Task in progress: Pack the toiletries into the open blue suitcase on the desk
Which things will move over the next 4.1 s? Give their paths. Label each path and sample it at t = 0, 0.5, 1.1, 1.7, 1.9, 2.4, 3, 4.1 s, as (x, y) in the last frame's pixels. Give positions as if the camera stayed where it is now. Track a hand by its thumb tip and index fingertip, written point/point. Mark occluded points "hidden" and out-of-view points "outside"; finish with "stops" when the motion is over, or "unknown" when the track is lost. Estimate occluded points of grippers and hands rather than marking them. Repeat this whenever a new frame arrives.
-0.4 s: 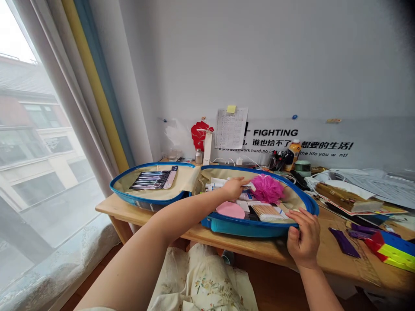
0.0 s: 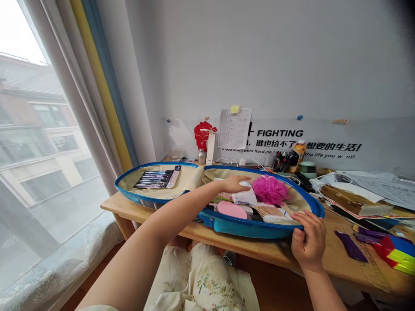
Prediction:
open blue suitcase: (218, 200) (218, 200) (218, 200) (218, 200) (218, 200) (218, 200) (218, 200) (227, 202)
toothbrush multipack: (158, 179) (157, 177) (157, 176) (183, 161) (208, 170) (224, 192) stops
right hand: (296, 228)/(289, 216) (296, 228)/(289, 216) (296, 228)/(290, 216) (295, 229)/(289, 216) (296, 229)/(290, 217) (296, 228)/(289, 216) (296, 228)/(289, 216) (326, 225)/(323, 224)

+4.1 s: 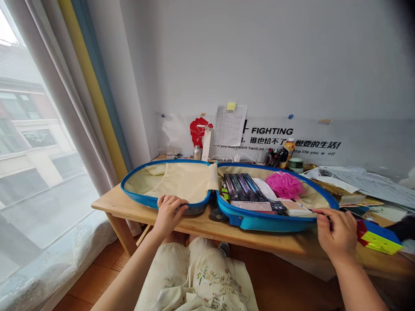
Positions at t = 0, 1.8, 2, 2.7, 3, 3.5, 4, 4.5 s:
open blue suitcase: (228, 196) (242, 195) (238, 194) stops
white soft packet: (265, 188) (265, 188) (265, 188) (265, 188) (265, 188) (265, 188) (265, 188) (274, 188)
toothbrush multipack: (246, 191) (267, 191) (281, 176) (183, 176) (178, 176) stops
left hand: (184, 203)/(187, 206) (150, 193)/(157, 189) (152, 191)/(159, 187) (160, 195)/(166, 189) stops
right hand: (317, 214)/(313, 213) (280, 184)/(283, 191) (292, 166)/(293, 167) (189, 167)/(186, 165) (185, 171)/(187, 166) (188, 163)/(190, 160) (258, 162)/(254, 166) (270, 186)/(278, 189)

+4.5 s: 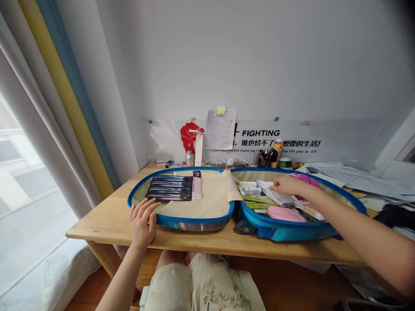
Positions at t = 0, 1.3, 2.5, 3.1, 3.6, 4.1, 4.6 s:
white soft packet: (275, 192) (155, 184) (165, 202) stops
left hand: (153, 212)/(160, 204) (154, 211)/(147, 194) (153, 211)/(156, 197) stops
right hand: (268, 188)/(277, 191) (168, 182)/(168, 183) (280, 215)/(282, 207) (280, 209)/(280, 201) (279, 200)/(289, 208) unknown

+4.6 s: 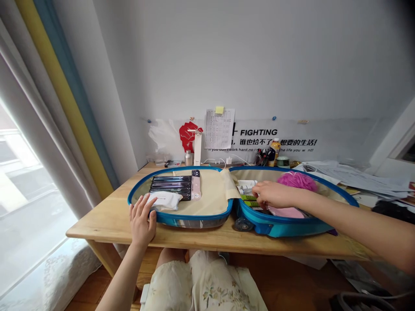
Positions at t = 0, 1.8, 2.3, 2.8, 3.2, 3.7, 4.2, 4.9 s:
round pink sponge in wrapper: (284, 211) (168, 186) stops
magenta bath pouf: (297, 182) (297, 182) (294, 185) (286, 172) (180, 169) (143, 187) stops
right hand: (266, 202)/(265, 210) (193, 172)/(197, 172) (282, 173)/(291, 170) (281, 169)/(286, 164) (187, 172)/(185, 163) (151, 193)/(140, 179) (234, 167)/(231, 168) (267, 200)/(262, 199)

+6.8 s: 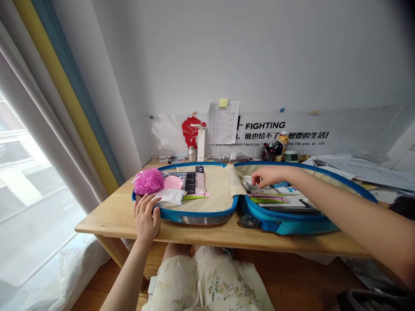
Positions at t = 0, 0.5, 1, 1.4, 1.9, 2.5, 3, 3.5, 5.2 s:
slim green and pink packet: (267, 200) (264, 201) (263, 201) (232, 182) (191, 200) (196, 201) stops
slim green and pink packet: (263, 194) (263, 194) (263, 194) (263, 194) (263, 194) (263, 194) (261, 196) (262, 189) (197, 196)
right hand: (258, 188)/(255, 186) (275, 205)/(272, 199) (280, 204)/(277, 201) (243, 182)/(240, 181) (199, 200)/(200, 199) (238, 178)/(238, 177) (272, 201)/(269, 196) (275, 195)/(276, 192) (215, 183)/(214, 183)

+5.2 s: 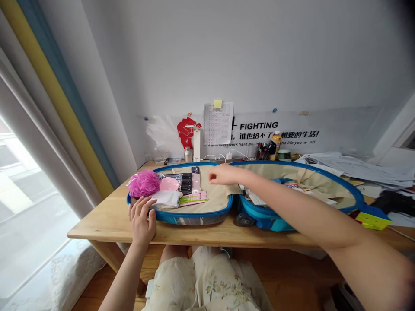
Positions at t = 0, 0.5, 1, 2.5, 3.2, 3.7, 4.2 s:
cotton swab packet: hidden (319, 201) (319, 201) (160, 195) (165, 198) stops
cotton swab packet: hidden hidden hidden (310, 187) (310, 187) (304, 189) (275, 172)
right hand: (211, 183)/(210, 183) (300, 202)/(299, 189) (301, 198)/(297, 189) (150, 204)/(150, 188) (272, 178)/(270, 180) (304, 196)/(297, 195) (273, 173)/(273, 173)

